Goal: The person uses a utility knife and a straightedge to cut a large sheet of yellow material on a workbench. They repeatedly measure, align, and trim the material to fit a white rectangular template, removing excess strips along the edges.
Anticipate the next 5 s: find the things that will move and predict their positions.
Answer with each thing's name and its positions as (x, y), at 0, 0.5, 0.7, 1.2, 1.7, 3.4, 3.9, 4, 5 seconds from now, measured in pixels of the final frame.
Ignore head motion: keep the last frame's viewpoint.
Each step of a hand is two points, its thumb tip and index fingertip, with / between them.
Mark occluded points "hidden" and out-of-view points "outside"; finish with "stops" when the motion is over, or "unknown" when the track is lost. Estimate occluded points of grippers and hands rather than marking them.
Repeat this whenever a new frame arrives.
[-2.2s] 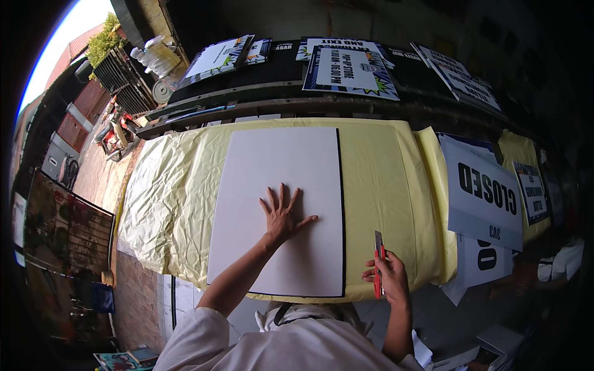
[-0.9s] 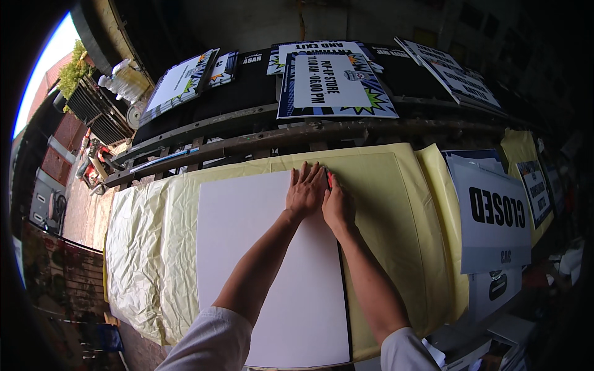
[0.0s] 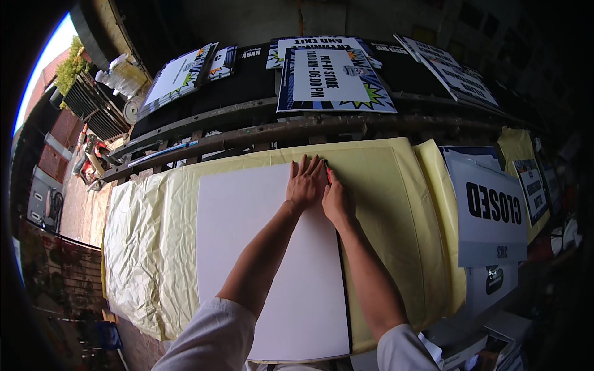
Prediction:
red utility knife: (329, 175) (333, 195) (334, 206) (339, 237) (344, 265) (351, 336) (348, 335) (350, 336) (352, 354)
left hand: (324, 184)/(320, 160) (316, 178)/(320, 158) (315, 178)/(320, 158) (313, 175)/(320, 157) (312, 176)/(320, 156) (319, 166)/(320, 152) (352, 303)/(367, 284) (350, 303)/(368, 283) (355, 297)/(366, 276)
right hand: (327, 187)/(332, 171) (331, 205)/(336, 190) (333, 218)/(339, 202) (339, 252)/(346, 234) (342, 283)/(351, 264) (348, 355)/(357, 336) (346, 353)/(355, 334) (346, 352)/(357, 334) (347, 369)/(358, 351)

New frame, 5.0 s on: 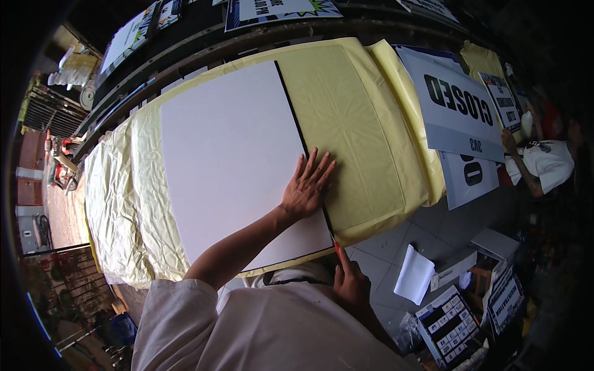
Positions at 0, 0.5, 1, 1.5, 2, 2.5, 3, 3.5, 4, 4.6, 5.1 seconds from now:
white rectangular board: (239, 162) (239, 162) (235, 167) (230, 172) (234, 175) (232, 177) (215, 182) (232, 150) (247, 140) (241, 141) (241, 141)
red utility knife: (338, 250) (346, 256) (378, 199) (373, 191) (335, 227) (341, 225) (358, 206) (394, 195) (349, 225) (282, 202) (273, 202)
left hand: (328, 186)/(334, 162) (327, 182)/(329, 157) (296, 190)/(258, 169) (280, 207)/(250, 180) (257, 270)/(264, 269) (273, 257)/(272, 258) (233, 270)/(222, 262) (180, 247)/(177, 229) (170, 202)/(168, 201) (231, 173)/(205, 153) unknown
right hand: (337, 270)/(344, 246) (344, 272)/(352, 249) (375, 212)/(379, 197) (372, 203)/(374, 189) (330, 239)/(335, 235) (334, 239)/(341, 234) (350, 220)/(356, 215) (384, 205)/(387, 203) (347, 237)/(352, 231) (287, 205)/(288, 199) (279, 204)/(280, 200)

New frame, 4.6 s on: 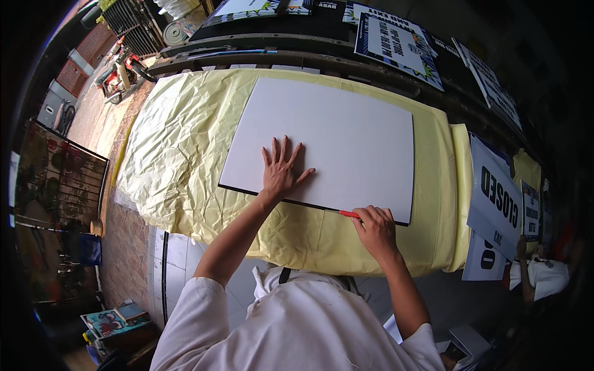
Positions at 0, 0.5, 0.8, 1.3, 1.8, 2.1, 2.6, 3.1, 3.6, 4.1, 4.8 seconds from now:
red utility knife: (352, 214) (341, 211) (339, 210) (358, 215) (384, 221) (397, 223) (417, 229) (429, 239) (388, 249) (389, 246) (384, 252)
right hand: (355, 218)/(358, 214) (346, 215)/(349, 212) (347, 214)/(349, 213) (367, 219)/(367, 220) (392, 224)/(392, 221) (404, 227)/(405, 224) (422, 233)/(423, 227) (425, 242)/(431, 236) (394, 241)/(398, 242) (394, 242)/(397, 239) (388, 249)/(394, 247)

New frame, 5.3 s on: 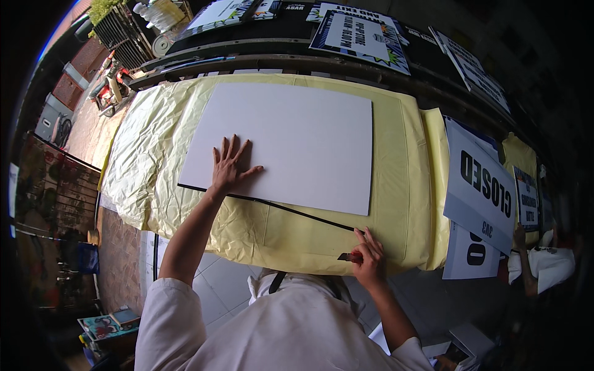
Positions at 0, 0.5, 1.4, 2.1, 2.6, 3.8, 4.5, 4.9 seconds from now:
white rectangular board: (283, 146) (283, 146) (283, 146) (283, 146) (275, 143) (228, 83) (141, 14) (109, 90)
red utility knife: (354, 258) (386, 235) (378, 236) (382, 226) (382, 227) (412, 228) (411, 219) (393, 206)
thin black edge strip: (271, 204) (267, 201) (267, 201) (267, 201) (267, 201) (207, 187) (205, 35) (180, 42)
left hand: (259, 169)/(246, 139) (263, 169)/(248, 138) (241, 181)/(240, 148) (196, 157)/(179, 167) (189, 149)/(176, 169) (100, 103)/(113, 88) (84, 130)/(98, 118) (137, 171)/(140, 159)
right hand: (355, 253)/(358, 253) (378, 233)/(376, 234) (367, 239)/(372, 244) (369, 227)/(374, 234) (371, 229)/(375, 235) (401, 229)/(404, 236) (400, 221)/(401, 227) (381, 208)/(384, 212)

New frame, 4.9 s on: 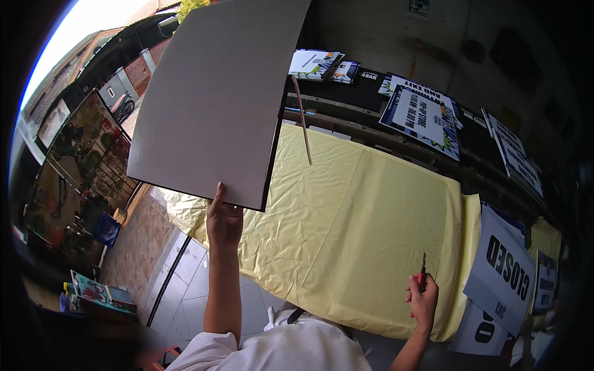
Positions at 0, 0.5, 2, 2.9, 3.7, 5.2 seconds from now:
white rectangular board: (215, 107) (198, 153) (240, 238) (240, 236) (240, 235) (245, 231)
red utility knife: (421, 276) (410, 275) (345, 231) (287, 197) (305, 187) (329, 262)
thin black edge strip: (286, 93) (247, 122) (283, 207) (275, 206) (292, 196) (287, 209)
left hand: (217, 186)/(221, 176) (221, 193)/(223, 188) (294, 278)/(300, 281) (287, 293)/(291, 296) (289, 287)/(295, 289) (316, 265)/(312, 239)
right hand: (411, 277)/(413, 281) (399, 275)/(402, 279) (332, 232)/(339, 236) (274, 204)/(284, 202) (290, 187)/(300, 193) (332, 268)/(334, 259)

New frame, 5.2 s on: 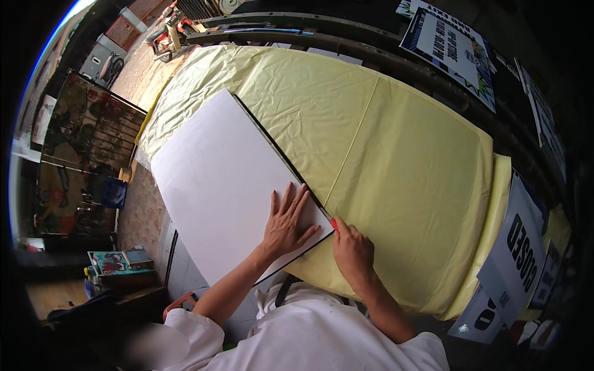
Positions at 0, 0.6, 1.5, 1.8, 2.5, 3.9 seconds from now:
red utility knife: (333, 224) (332, 221) (341, 236) (347, 245) (346, 218) (334, 226)
right hand: (337, 232)/(340, 220) (336, 229)/(339, 218) (346, 250)/(347, 233) (353, 255)/(353, 242) (339, 225)/(351, 224) (340, 236)/(342, 223)

